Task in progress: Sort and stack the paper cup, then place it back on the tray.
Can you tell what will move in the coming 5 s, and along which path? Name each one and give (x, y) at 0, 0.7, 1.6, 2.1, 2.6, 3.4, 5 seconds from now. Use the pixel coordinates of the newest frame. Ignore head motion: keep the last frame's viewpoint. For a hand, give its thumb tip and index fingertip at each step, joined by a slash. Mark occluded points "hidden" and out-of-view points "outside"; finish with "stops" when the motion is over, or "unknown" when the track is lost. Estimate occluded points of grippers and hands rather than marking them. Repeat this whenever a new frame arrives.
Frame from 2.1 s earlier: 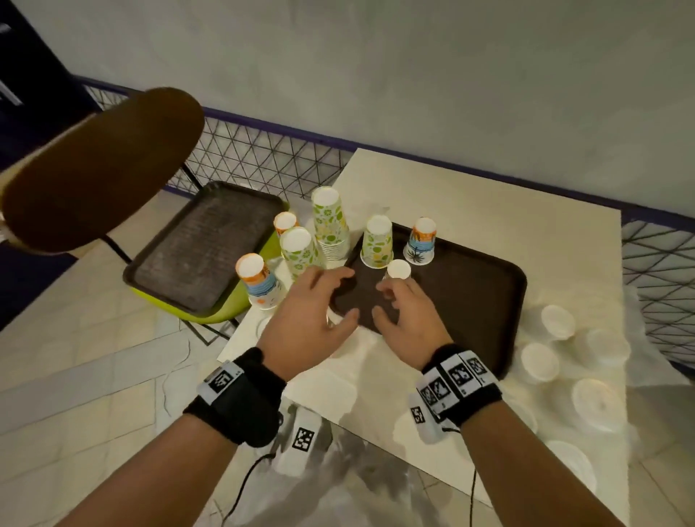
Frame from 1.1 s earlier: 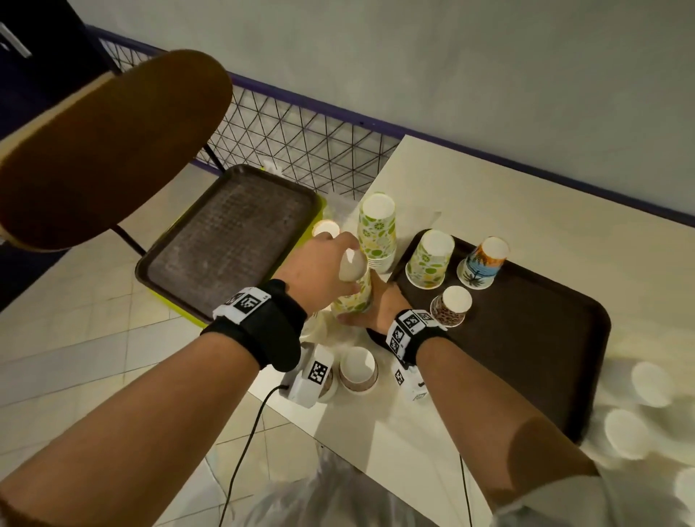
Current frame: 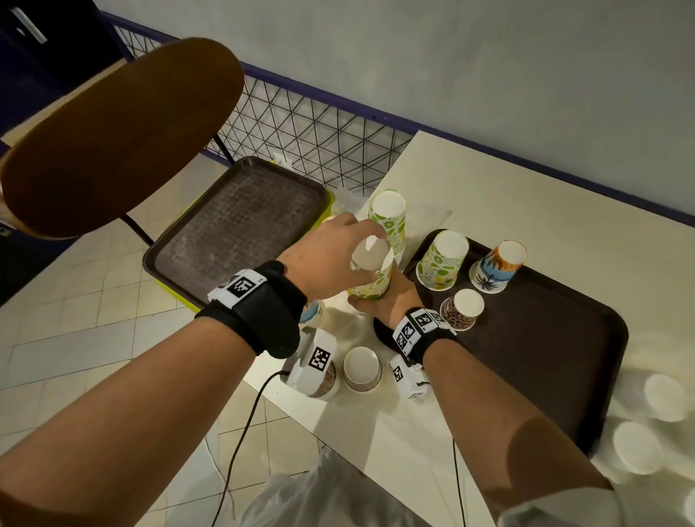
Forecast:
green citrus-print cup stack: (371, 272) (384, 263) (484, 282) (476, 286) (490, 289) (497, 288) (572, 272)
green citrus-print cup stack: (389, 219) (389, 219) (390, 233) (390, 240) (386, 235) (394, 225) (450, 245)
left hand: (376, 275)/(384, 234) (390, 264)/(394, 221) (409, 232)/(382, 178) (407, 248)/(375, 194) (408, 256)/(373, 229) (416, 246)/(383, 222) (469, 269)/(444, 235)
right hand: (350, 298)/(374, 262) (363, 288)/(388, 252) (449, 317)/(481, 277) (446, 318)/(477, 277) (458, 321)/(493, 280) (465, 316)/(498, 279) (529, 302)/(574, 268)

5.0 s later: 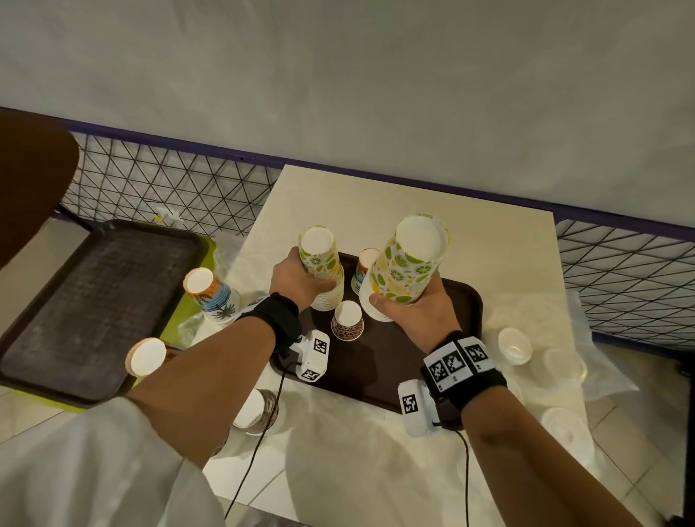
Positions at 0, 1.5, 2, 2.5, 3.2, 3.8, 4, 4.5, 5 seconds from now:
green citrus-print cup stack: (404, 266) (314, 241) stops
green citrus-print cup stack: (321, 264) (320, 286) stops
orange and blue palm-print cup stack: (212, 296) (212, 296) (212, 296) hidden hidden hidden hidden (253, 312) (271, 321)
orange and blue sun-print cup stack: (149, 359) (149, 359) (149, 359) (149, 359) (149, 359) (149, 359) (149, 359) (173, 365) (179, 359)
right hand: (374, 301)/(403, 263) (301, 267)/(347, 225) unknown

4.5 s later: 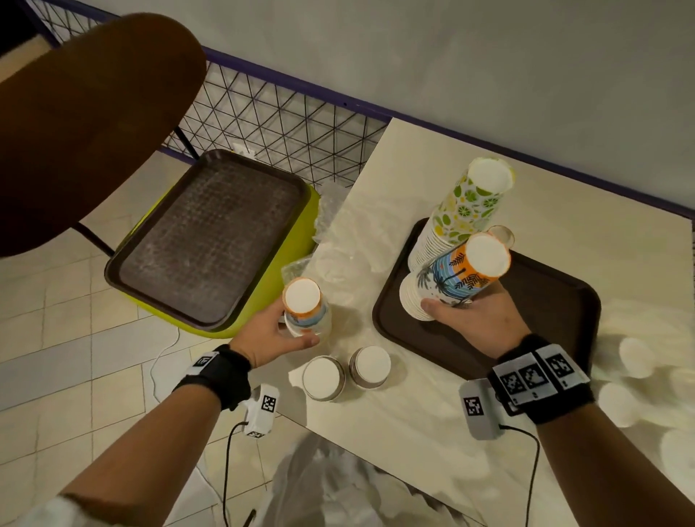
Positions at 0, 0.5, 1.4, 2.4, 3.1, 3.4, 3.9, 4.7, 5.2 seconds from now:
orange and blue palm-print cup stack: (453, 277) (454, 289) (587, 293) (502, 240) (491, 262) stops
orange and blue sun-print cup stack: (306, 309) (312, 304) (368, 279) (489, 255) (513, 250) (545, 263) (555, 262) hidden hidden
left hand: (320, 340)/(307, 302) (317, 336)/(314, 292) (396, 338)/(378, 267) (500, 293)/(489, 245) (529, 293)/(515, 243) (562, 309)/(535, 249) (554, 326)/(540, 248) unknown
right hand: (426, 306)/(442, 270) (430, 318)/(447, 281) (543, 314)/(580, 273) (482, 256)/(506, 228) (593, 256)/(619, 221) (563, 271)/(556, 225) (522, 296)/(538, 237) unknown

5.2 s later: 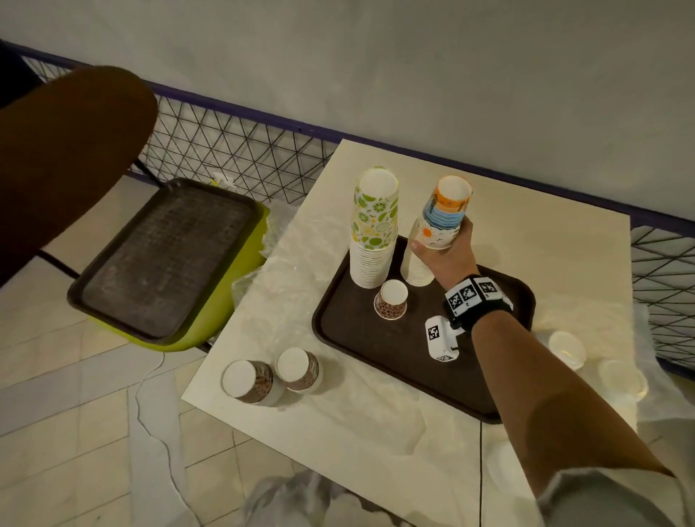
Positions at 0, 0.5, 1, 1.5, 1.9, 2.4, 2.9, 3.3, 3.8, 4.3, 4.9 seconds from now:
leopard-print cup stack: (299, 369) (299, 369) (298, 362) (291, 365) (314, 346) (314, 354) (328, 336) (394, 298) (399, 290) (396, 296) (396, 296)
leopard-print cup stack: (251, 381) (251, 381) (249, 373) (252, 376) (242, 369) (231, 353) (264, 357) (249, 357) (307, 327) (328, 309) (382, 307)

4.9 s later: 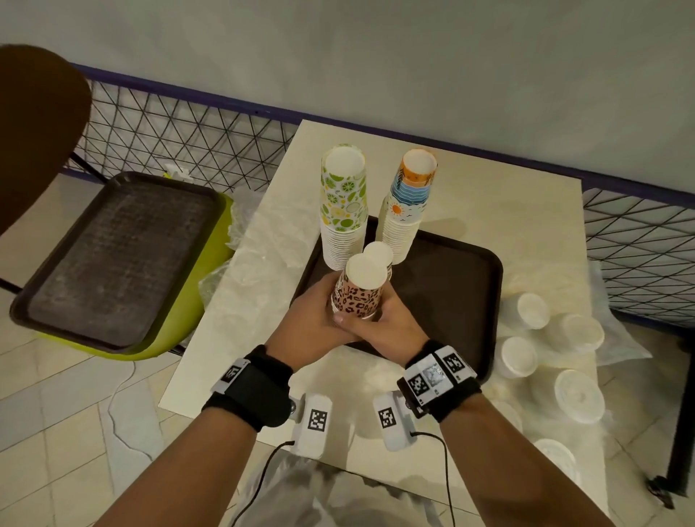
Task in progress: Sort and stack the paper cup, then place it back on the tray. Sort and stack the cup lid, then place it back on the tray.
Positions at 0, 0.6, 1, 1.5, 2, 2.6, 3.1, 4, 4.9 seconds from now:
leopard-print cup stack: (359, 288) (369, 270) (375, 259) (381, 246) stops
small white lid stack: (507, 414) (507, 414) (507, 414) (507, 414) (507, 414) (507, 414) (501, 430) (503, 431) (437, 383)
large translucent lid stack: (557, 461) (557, 461) (557, 461) (557, 461) (557, 461) (557, 461) (540, 465) (537, 458) (495, 373)

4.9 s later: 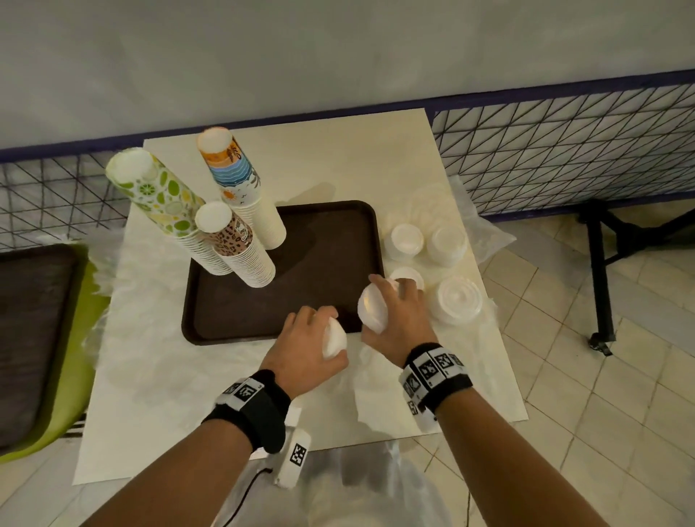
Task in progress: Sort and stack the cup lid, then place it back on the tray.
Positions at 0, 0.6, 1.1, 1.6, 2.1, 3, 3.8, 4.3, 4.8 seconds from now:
small white lid stack: (330, 338) (294, 313) (294, 306) (293, 302) stops
large translucent lid stack: (378, 308) (340, 275) (341, 276) (341, 277) stops
small white lid stack: (407, 278) (407, 278) (407, 278) (407, 278) (407, 278) (412, 284) (415, 290) (409, 291) (394, 300)
large translucent lid stack: (456, 300) (456, 300) (456, 300) (456, 300) (456, 300) (451, 298) (449, 302) (447, 297) (447, 280)
left hand: (345, 355)/(335, 314) (307, 328)/(293, 288) (307, 319)/(295, 281) (306, 318)/(302, 279) (309, 323)/(303, 282) (418, 301)/(413, 258) (421, 309)/(414, 269) (424, 306)/(404, 266) (410, 315)/(390, 275)
right hand: (364, 331)/(375, 276) (325, 295)/(335, 252) (325, 299)/(338, 248) (326, 295)/(329, 255) (326, 289)/(340, 252) (438, 319)/(452, 275) (437, 323)/(446, 279) (433, 317)/(445, 276) (431, 301)/(449, 252)

